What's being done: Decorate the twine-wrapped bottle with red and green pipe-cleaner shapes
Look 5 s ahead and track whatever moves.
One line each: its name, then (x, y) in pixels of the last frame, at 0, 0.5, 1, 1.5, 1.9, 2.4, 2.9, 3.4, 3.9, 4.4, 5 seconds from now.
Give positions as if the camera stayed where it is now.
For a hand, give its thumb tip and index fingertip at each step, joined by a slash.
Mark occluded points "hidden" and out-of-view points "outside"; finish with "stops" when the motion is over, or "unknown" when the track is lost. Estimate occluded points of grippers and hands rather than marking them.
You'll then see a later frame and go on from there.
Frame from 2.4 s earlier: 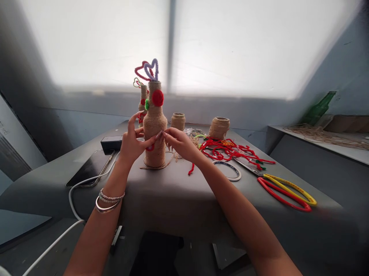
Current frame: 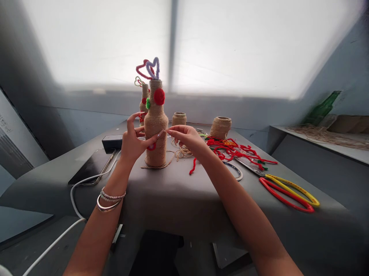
right hand: (165, 130)/(165, 132) (165, 132)/(164, 133) (166, 130)/(165, 133) (164, 131)/(165, 136) (165, 132)/(162, 139) (166, 131)/(165, 138) (167, 131)/(164, 139) (168, 132)/(167, 139) (166, 132)/(165, 138) (167, 133)/(169, 139) (165, 131)/(167, 137)

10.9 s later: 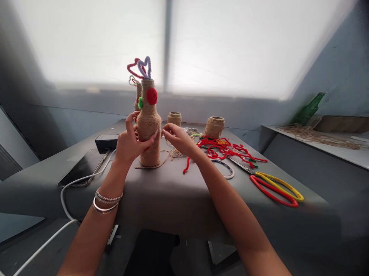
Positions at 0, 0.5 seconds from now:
right hand: (161, 131)/(163, 135) (169, 130)/(170, 133)

